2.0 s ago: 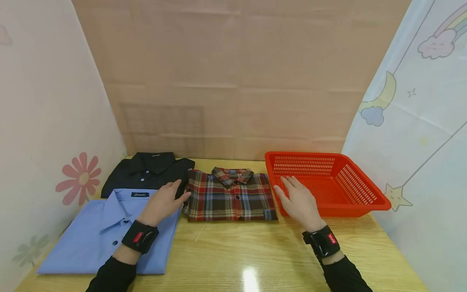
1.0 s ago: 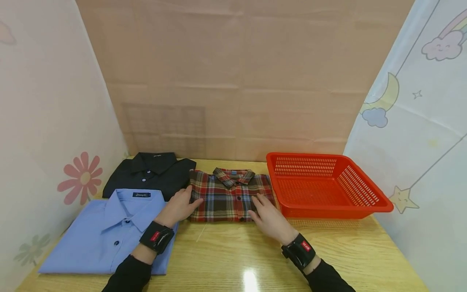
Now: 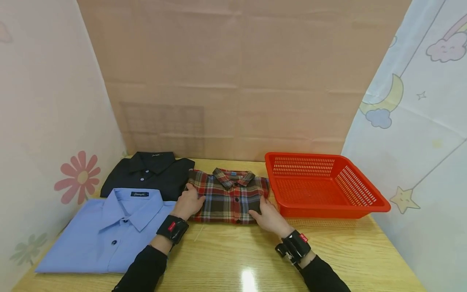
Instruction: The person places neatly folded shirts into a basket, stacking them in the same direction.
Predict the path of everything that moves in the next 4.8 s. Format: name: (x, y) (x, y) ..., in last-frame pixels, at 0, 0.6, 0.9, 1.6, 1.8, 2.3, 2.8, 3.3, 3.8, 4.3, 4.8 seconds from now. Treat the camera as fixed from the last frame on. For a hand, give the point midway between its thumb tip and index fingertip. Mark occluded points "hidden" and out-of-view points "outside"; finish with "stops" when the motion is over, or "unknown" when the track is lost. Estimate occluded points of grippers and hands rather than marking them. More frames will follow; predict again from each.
red plaid folded shirt: (229, 197) (228, 201) (224, 203) (225, 197) (225, 193) (229, 189) (239, 184) (252, 179) (273, 174) (293, 171) (295, 169)
left hand: (198, 191) (198, 194) (196, 196) (194, 185) (196, 184) (206, 185) (212, 175) (224, 167) (245, 162) (264, 159) (265, 157)
right hand: (261, 204) (249, 209) (247, 208) (255, 197) (252, 194) (260, 188) (269, 183) (295, 172) (320, 169) (339, 166) (341, 166)

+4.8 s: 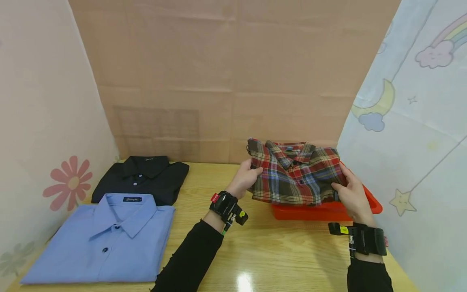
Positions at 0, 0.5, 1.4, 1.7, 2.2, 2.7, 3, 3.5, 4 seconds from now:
red plaid folded shirt: (297, 174) (296, 174) (298, 178) (300, 181) (303, 184) (303, 187) stops
left hand: (267, 163) (268, 163) (273, 168) (277, 174) (277, 182) (276, 185) (274, 186) (275, 189) (280, 198)
right hand: (342, 169) (343, 169) (346, 179) (348, 183) (349, 187) (348, 190) (350, 191) (342, 193) (326, 196)

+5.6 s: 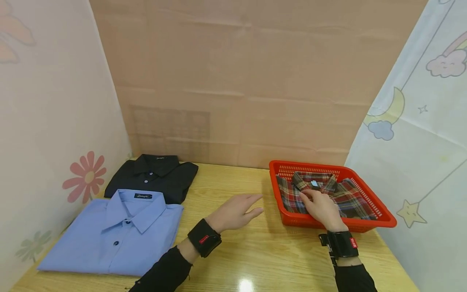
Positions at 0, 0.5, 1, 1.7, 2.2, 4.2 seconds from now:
light blue folded shirt: (116, 232) (116, 232) (116, 232) (116, 232) (116, 232) (131, 227)
left hand: (268, 205) (232, 210) (204, 202) (155, 194) (122, 196) (107, 199)
right hand: (305, 195) (288, 194) (254, 209) (216, 225) (198, 227) (172, 219)

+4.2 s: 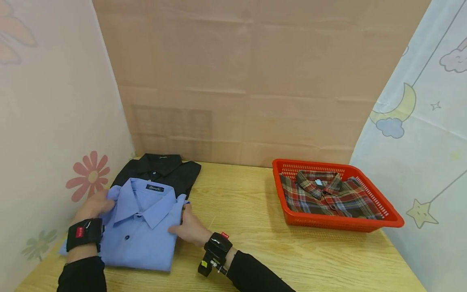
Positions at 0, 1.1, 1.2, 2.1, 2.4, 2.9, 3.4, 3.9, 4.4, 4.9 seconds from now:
light blue folded shirt: (134, 226) (174, 206) (177, 207) (203, 194) (217, 187) (232, 186) (238, 186) (247, 186) (257, 182) (272, 178)
left hand: (111, 198) (155, 181) (159, 182) (180, 192) (190, 181) (206, 178) (214, 182) (220, 179) (228, 176) (244, 171)
right hand: (175, 219) (202, 211) (206, 209) (236, 188) (250, 183) (266, 179) (272, 179) (282, 180) (293, 183) (310, 180)

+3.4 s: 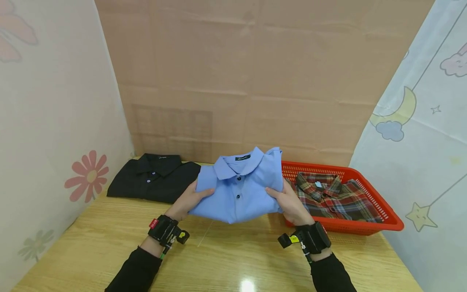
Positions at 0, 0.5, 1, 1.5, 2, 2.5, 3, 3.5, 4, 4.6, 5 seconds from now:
light blue folded shirt: (239, 187) (247, 187) (257, 184) (272, 180) (290, 178) (302, 180) (313, 181) (325, 184) (334, 190) (332, 194) (331, 198)
left hand: (214, 183) (220, 180) (229, 177) (245, 172) (264, 169) (278, 174) (287, 179) (300, 183) (309, 188) (305, 192) (301, 193)
right hand: (273, 181) (282, 182) (293, 185) (310, 182) (330, 181) (342, 185) (353, 185) (367, 185) (378, 192) (378, 198) (381, 201)

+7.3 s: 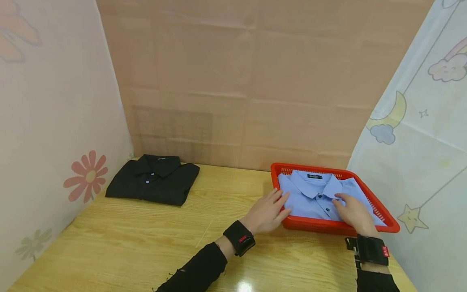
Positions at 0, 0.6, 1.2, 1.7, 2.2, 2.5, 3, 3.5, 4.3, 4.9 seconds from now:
left hand: (295, 204) (267, 200) (239, 198) (218, 196) (197, 189) (173, 184) (145, 188) (123, 190) (119, 186) (122, 194)
right hand: (342, 202) (325, 198) (305, 195) (276, 199) (246, 211) (226, 216) (202, 214) (185, 209) (175, 209) (180, 206)

